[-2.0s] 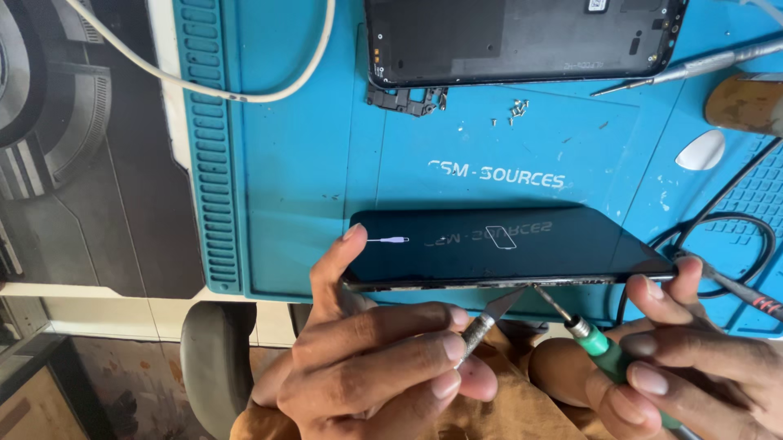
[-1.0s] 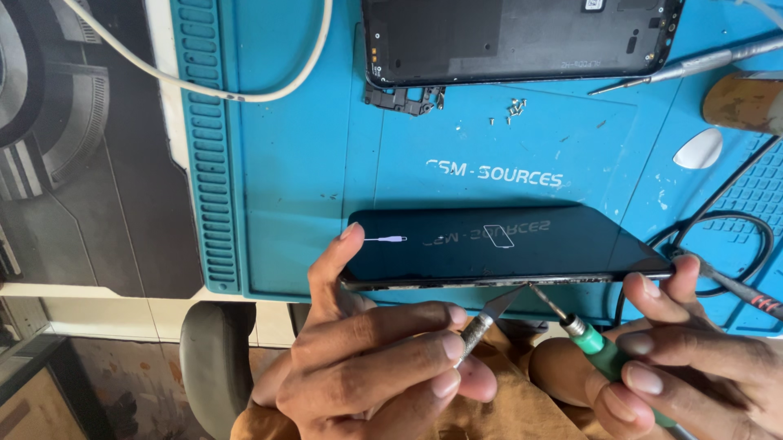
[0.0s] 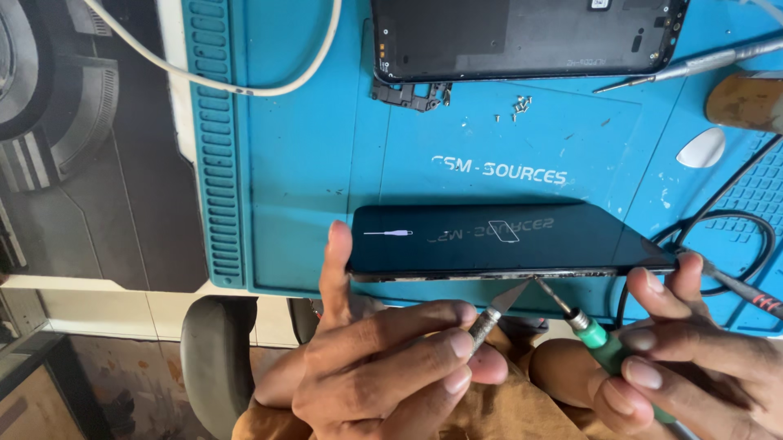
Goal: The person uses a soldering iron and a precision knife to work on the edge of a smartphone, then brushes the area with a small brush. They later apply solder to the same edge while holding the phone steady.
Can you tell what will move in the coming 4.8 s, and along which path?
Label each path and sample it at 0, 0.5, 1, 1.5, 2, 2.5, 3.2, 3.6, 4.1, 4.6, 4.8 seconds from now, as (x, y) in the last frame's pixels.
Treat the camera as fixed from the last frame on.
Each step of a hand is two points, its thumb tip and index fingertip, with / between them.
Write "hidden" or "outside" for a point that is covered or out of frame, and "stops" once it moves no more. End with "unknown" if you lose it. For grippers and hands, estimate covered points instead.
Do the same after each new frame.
left hand: (487, 359)/(476, 377) (499, 365)/(466, 378) (493, 364)/(470, 382) (495, 359)/(463, 373) (486, 363)/(465, 382) (490, 366)/(463, 382) (483, 360)/(460, 381) (487, 362)/(461, 385) (483, 353)/(461, 388) (493, 359)/(464, 383) (493, 359)/(466, 384)
right hand: (642, 358)/(630, 347) (605, 378)/(615, 356) (609, 375)/(616, 359) (604, 377)/(613, 359) (626, 365)/(624, 354) (612, 373)/(629, 359) (616, 374)/(621, 362) (616, 372)/(627, 363) (614, 375)/(624, 367) (619, 364)/(630, 353) (633, 357)/(621, 347)

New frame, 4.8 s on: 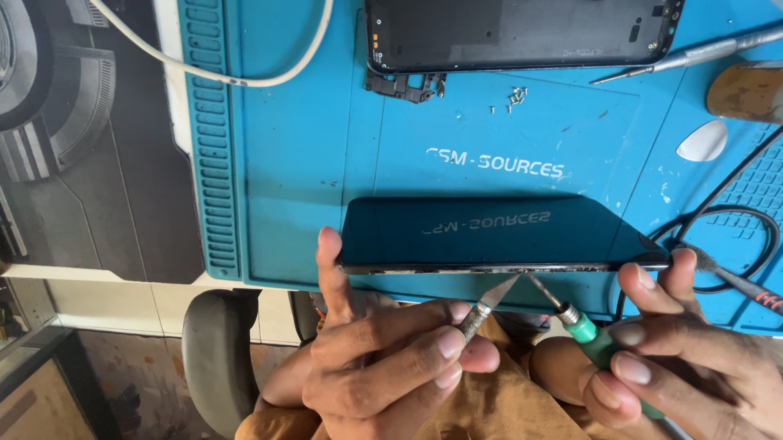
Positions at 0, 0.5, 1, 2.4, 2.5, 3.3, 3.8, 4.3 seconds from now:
left hand: (488, 351)/(458, 374) (487, 352)/(450, 376) (491, 356)/(449, 375) (487, 357)/(440, 365) (487, 361)/(441, 366) (482, 363)/(437, 368) (487, 375)/(434, 366) (486, 374)/(432, 366)
right hand: (634, 352)/(622, 342) (625, 376)/(627, 349) (635, 366)/(628, 354) (617, 367)/(627, 349) (623, 359)/(623, 346) (617, 370)/(626, 354) (641, 369)/(624, 366) (637, 366)/(614, 351)

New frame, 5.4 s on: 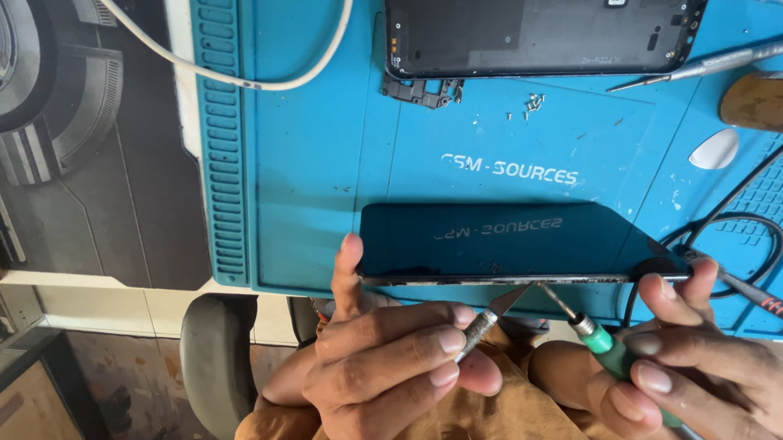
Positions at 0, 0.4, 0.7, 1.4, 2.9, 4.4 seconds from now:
right hand: (648, 361)/(628, 348) (660, 362)/(632, 351) (653, 368)/(628, 354) (655, 371)/(638, 350) (656, 360)/(639, 344) (628, 390)/(645, 362)

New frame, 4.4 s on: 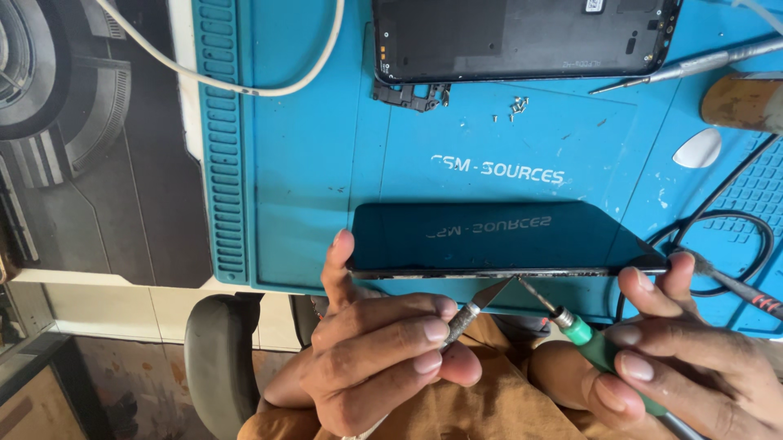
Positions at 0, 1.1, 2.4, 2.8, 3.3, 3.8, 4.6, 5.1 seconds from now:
left hand: (481, 370)/(433, 361) (481, 369)/(427, 362) (474, 374)/(420, 364) (471, 371)/(414, 360) (472, 374)/(417, 358) (474, 372)/(420, 358) (473, 369)/(418, 355) (484, 366)/(429, 355)
right hand: (620, 384)/(636, 356) (647, 371)/(630, 359) (656, 364)/(636, 343) (649, 386)/(637, 359) (628, 370)/(638, 345) (608, 353)/(617, 335) (619, 365)/(642, 344) (623, 374)/(643, 350)

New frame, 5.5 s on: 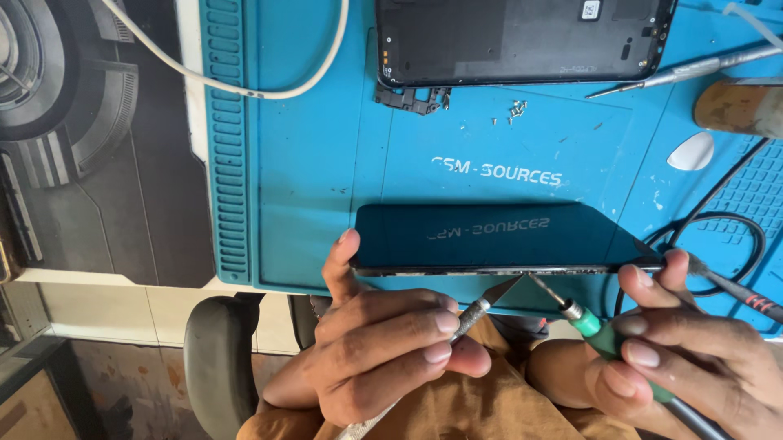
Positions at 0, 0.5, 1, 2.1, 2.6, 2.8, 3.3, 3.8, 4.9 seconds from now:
black smartphone with glossy screen: (494, 238) (498, 237) (498, 239) (498, 241) (496, 243) (497, 239) (498, 245) (486, 259) (494, 232)
silver precision knife: (469, 318) (471, 320) (473, 319) (471, 322) (468, 323) (468, 318) (459, 305) (437, 295) (453, 294)
green-handled soldering iron: (603, 337) (608, 334) (608, 337) (607, 338) (606, 340) (632, 352) outside outside (655, 332)
left hand: (494, 358)/(437, 355) (495, 355)/(441, 355) (495, 355)/(439, 355) (492, 358)/(435, 357) (489, 355)/(433, 357) (488, 354)/(437, 354) (473, 321)/(428, 330) (462, 301)/(411, 307) (467, 326)/(417, 324)
right hand: (623, 378)/(642, 345) (606, 376)/(644, 340) (616, 385)/(638, 344) (619, 379)/(646, 344) (614, 368)/(638, 339) (724, 385)/(729, 311) outside/(765, 356) unknown

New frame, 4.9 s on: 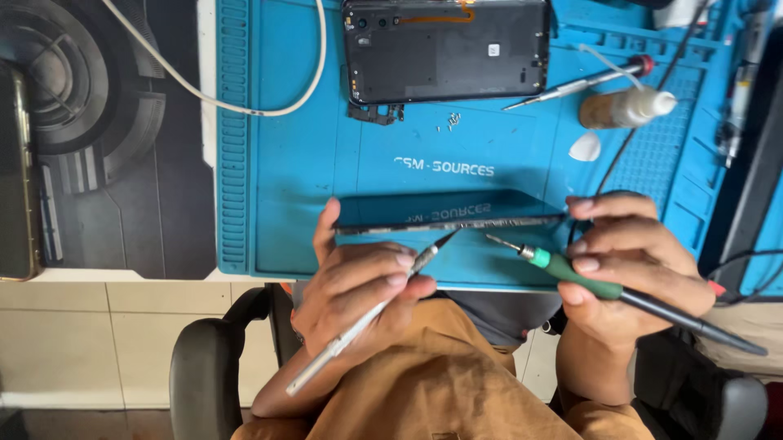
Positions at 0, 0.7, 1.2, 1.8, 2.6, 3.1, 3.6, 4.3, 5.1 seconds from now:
green-handled soldering iron: (560, 268) (546, 293) (544, 296) (545, 295) (546, 295) (533, 287) (528, 278) stops
right hand: (558, 288)/(586, 258) (551, 320)/(562, 300) (569, 333)/(561, 307) (569, 329)/(561, 300) (574, 333)/(562, 308) (538, 310)/(548, 286) (527, 299)/(545, 280) (523, 298)/(543, 280) (538, 320)/(542, 291)

